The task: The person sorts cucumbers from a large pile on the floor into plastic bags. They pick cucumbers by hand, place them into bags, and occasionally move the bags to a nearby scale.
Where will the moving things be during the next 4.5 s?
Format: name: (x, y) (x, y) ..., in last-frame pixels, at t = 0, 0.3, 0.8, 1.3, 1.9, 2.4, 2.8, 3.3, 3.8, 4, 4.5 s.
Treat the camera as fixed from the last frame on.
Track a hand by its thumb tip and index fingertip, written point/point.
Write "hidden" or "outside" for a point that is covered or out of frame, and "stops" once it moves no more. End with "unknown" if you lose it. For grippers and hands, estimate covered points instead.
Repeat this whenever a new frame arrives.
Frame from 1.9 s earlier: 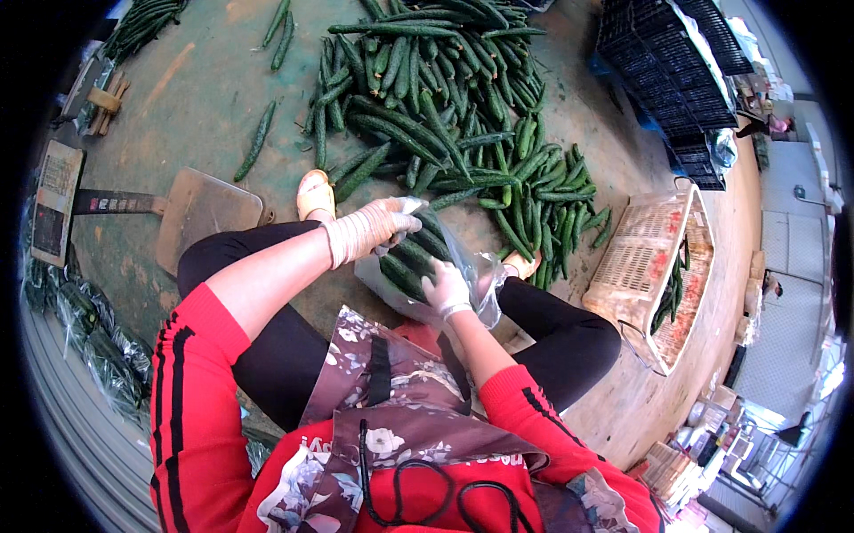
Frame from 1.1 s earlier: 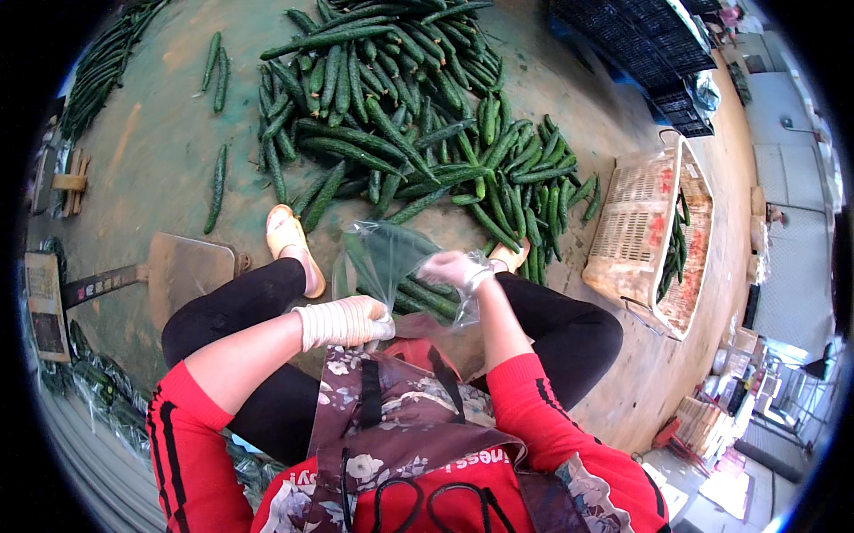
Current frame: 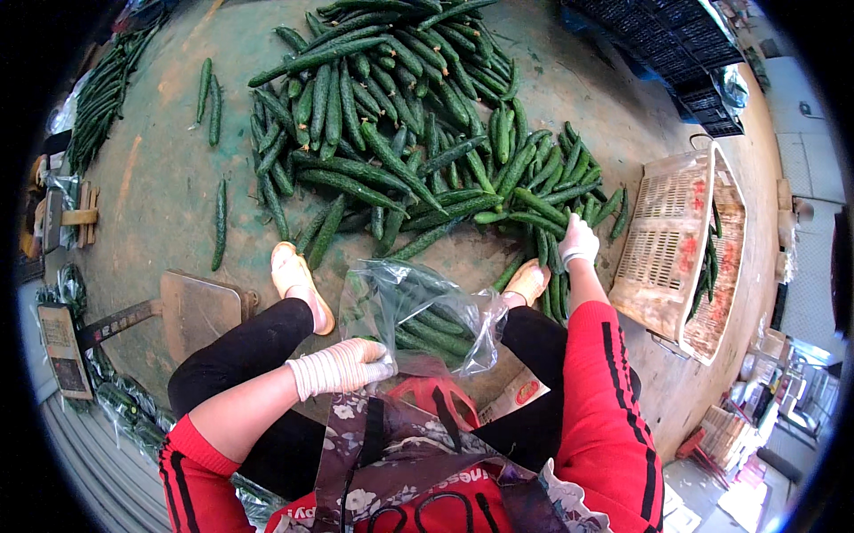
clear plastic bag of cucumbers: (422, 317) (425, 318) (414, 317) (413, 319) (410, 321) (401, 343) (387, 358) (381, 372) (374, 374) (377, 382) (392, 379)
bunch of three cucumbers: (542, 207) (583, 204) (505, 203) (496, 240) (492, 243) (463, 259) (440, 329) (438, 323) (418, 327) (422, 315) (443, 275)
left hand: (391, 372)/(390, 374) (392, 372)/(391, 374) (392, 384)/(389, 387) (395, 384)/(392, 386) (392, 379)/(388, 382) (377, 317)/(380, 326) (382, 309)/(375, 306) (399, 291)/(398, 280) (377, 254)/(394, 264) (383, 266)/(401, 261) (376, 265)/(388, 259)
right hand: (570, 234)/(573, 223) (582, 232)/(594, 222) (480, 225)/(485, 230) (476, 253)/(482, 261) (480, 246)/(472, 250) (490, 294)/(445, 297) (478, 385)/(428, 364) (472, 375)/(417, 352) (441, 377)/(403, 349) (434, 373)/(402, 338) (430, 312)/(428, 281)

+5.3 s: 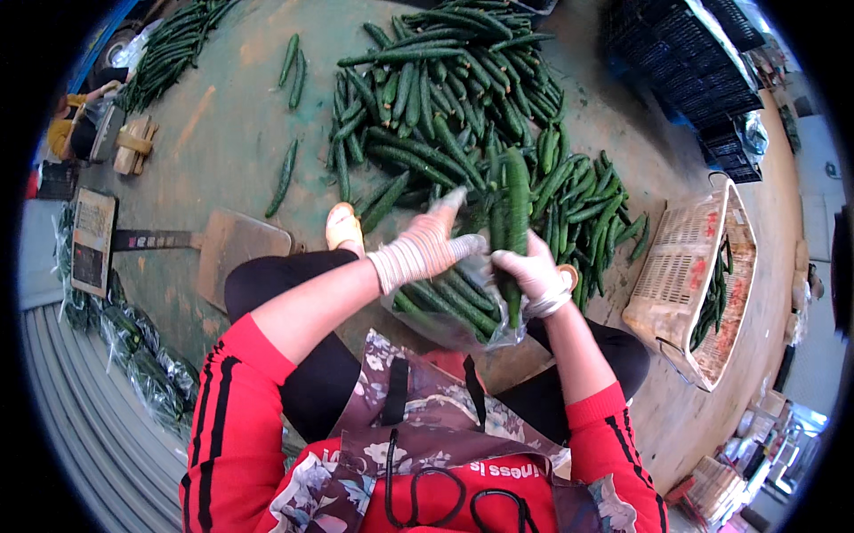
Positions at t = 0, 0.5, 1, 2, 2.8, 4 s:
bunch of three cucumbers: (511, 229) (500, 266) (465, 269) hidden hidden hidden
green cucumber: hidden hidden hidden (431, 226) (461, 286) (450, 286)
left hand: (467, 239)/(460, 193) (423, 278)/(412, 234) (425, 255)/(423, 228) (409, 237)/(406, 228) (405, 294)/(394, 295) (413, 268)/(404, 258)
right hand: (495, 256)/(496, 233) (521, 298)/(526, 277) (501, 293)/(492, 280) (458, 236)/(462, 223) (484, 308)/(488, 297) (458, 311)/(464, 295)

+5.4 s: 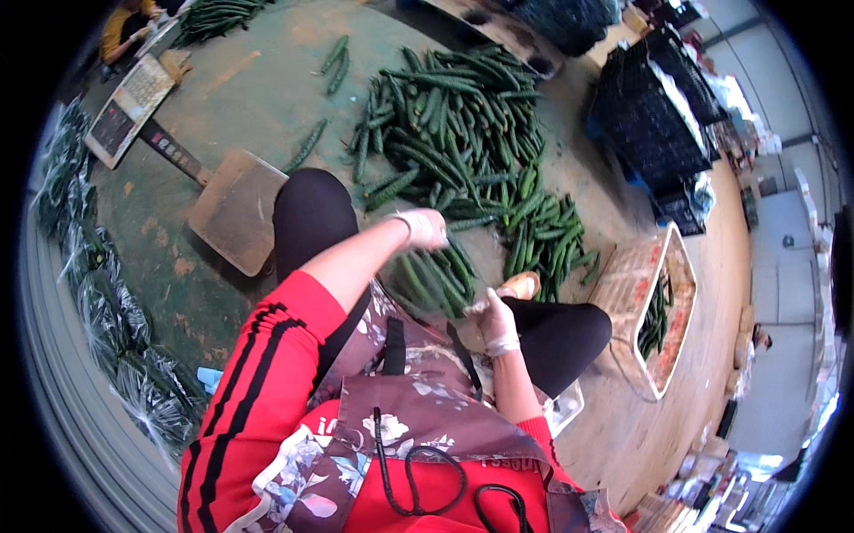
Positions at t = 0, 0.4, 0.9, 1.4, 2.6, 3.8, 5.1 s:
clear plastic bag of cucumbers: (430, 276) (426, 247) (269, 192) (239, 205) (208, 204) (229, 203) (232, 202)
left hand: (440, 244)/(430, 243) (395, 143)/(387, 167) (168, 189)/(179, 195) (161, 217)/(162, 218) (118, 208)/(123, 214) (151, 201)/(153, 204) (148, 212)/(149, 214)
right hand: (489, 287)/(481, 296) (498, 209)/(488, 234) (286, 136)/(283, 156) (259, 122)/(271, 120) (208, 85)/(200, 108) (196, 135)/(207, 127) (379, 189)/(379, 197)

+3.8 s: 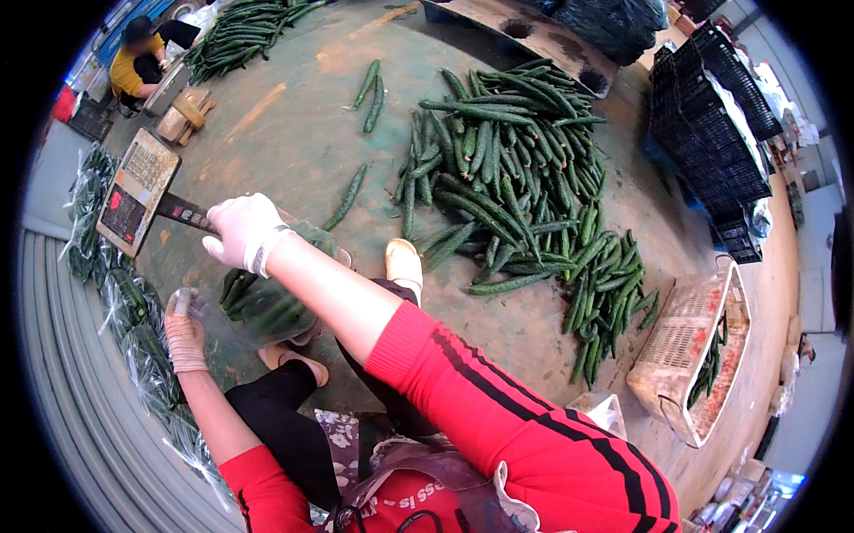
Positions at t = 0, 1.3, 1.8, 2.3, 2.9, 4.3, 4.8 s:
clear plastic bag of cucumbers: (267, 296) (276, 274) (274, 266) stops
left hand: (184, 292)/(187, 292) (184, 294)/(186, 293) (424, 220)/(422, 206) (495, 278)/(491, 260) (512, 291)/(508, 272) (533, 295)/(531, 273) (529, 302)/(526, 282)
right hand: (211, 245)/(223, 227) (431, 258)/(431, 261) (544, 240)/(543, 236) (532, 255)/(542, 248) (547, 258)/(553, 256) (552, 244)/(552, 249) (557, 206)/(580, 205)

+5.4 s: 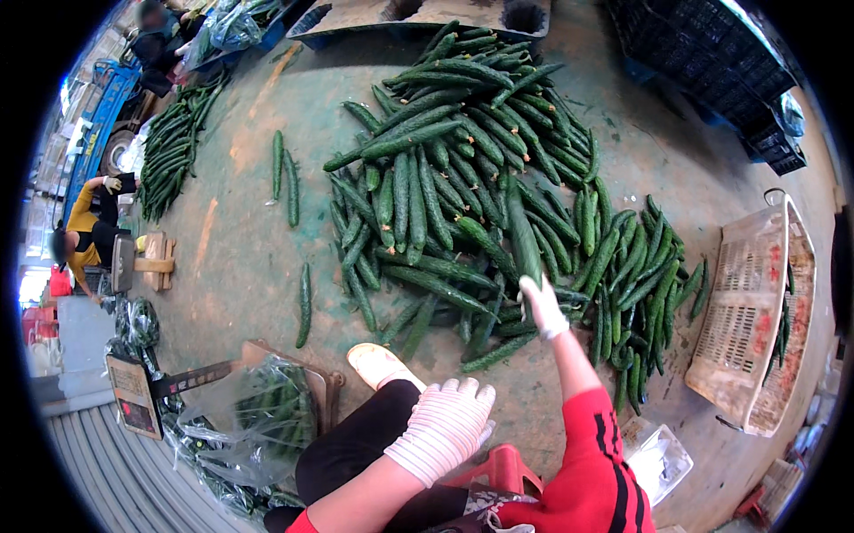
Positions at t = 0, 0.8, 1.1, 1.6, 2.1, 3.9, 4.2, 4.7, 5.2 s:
thick green cucumber: (523, 240) (473, 252) (473, 252) (473, 252) (473, 252) hidden hidden hidden hidden
long dark cucumber: hidden hidden (537, 189) (544, 279) (543, 277) hidden hidden hidden hidden
left hand: (488, 425)/(482, 396) (484, 426)/(475, 407) (487, 424)/(479, 404) (482, 437)/(475, 409) (455, 434)/(450, 404) (480, 421)/(480, 408) (467, 418)/(468, 405) (466, 412)/(467, 405) (447, 439)/(462, 388)
right hand: (520, 281)/(526, 267) (487, 214)/(508, 193) (498, 208)/(517, 198) (569, 317)/(556, 317) (567, 318)/(540, 343) (474, 202)/(498, 197) (455, 224)/(481, 214) (517, 152)/(541, 160) (506, 154)/(537, 146)

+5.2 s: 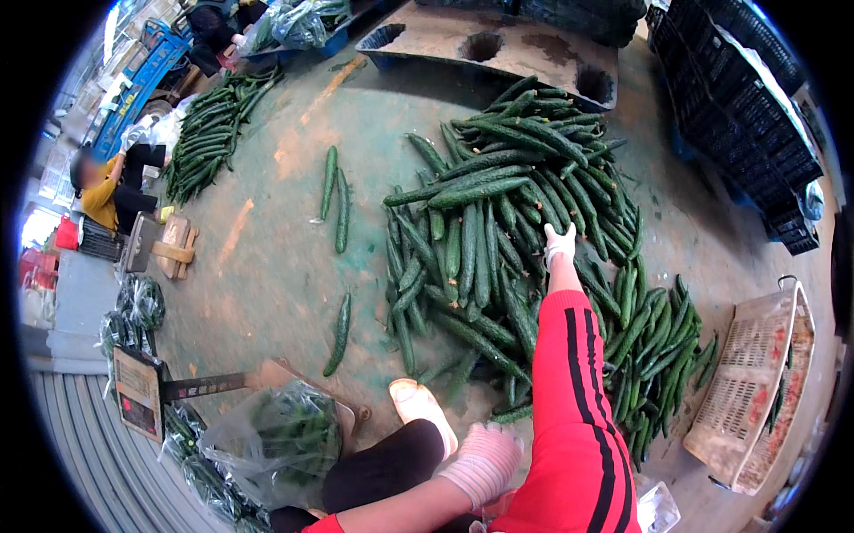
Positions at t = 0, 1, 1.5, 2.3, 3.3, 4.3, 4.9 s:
long green cucumber: (548, 209) (535, 356) (536, 354) hidden hidden hidden hidden
long green cucumber: (478, 192) (478, 192) (478, 192) (454, 196) (515, 244) hidden hidden
dark green cucumber: hidden hidden hidden hidden hidden (452, 205) (442, 228)
left hand: (491, 488)/(506, 444) (514, 472)/(509, 455) (521, 480)/(515, 462) (511, 474)/(508, 469) (506, 458)/(506, 449) (507, 475)/(508, 468) (493, 454)/(493, 449)
right hand: (545, 225)/(573, 220) (547, 390)/(553, 374) (549, 387)/(551, 372) (458, 222)/(462, 195) (476, 283)/(475, 263) (450, 219)/(452, 216) (472, 231)/(465, 229)

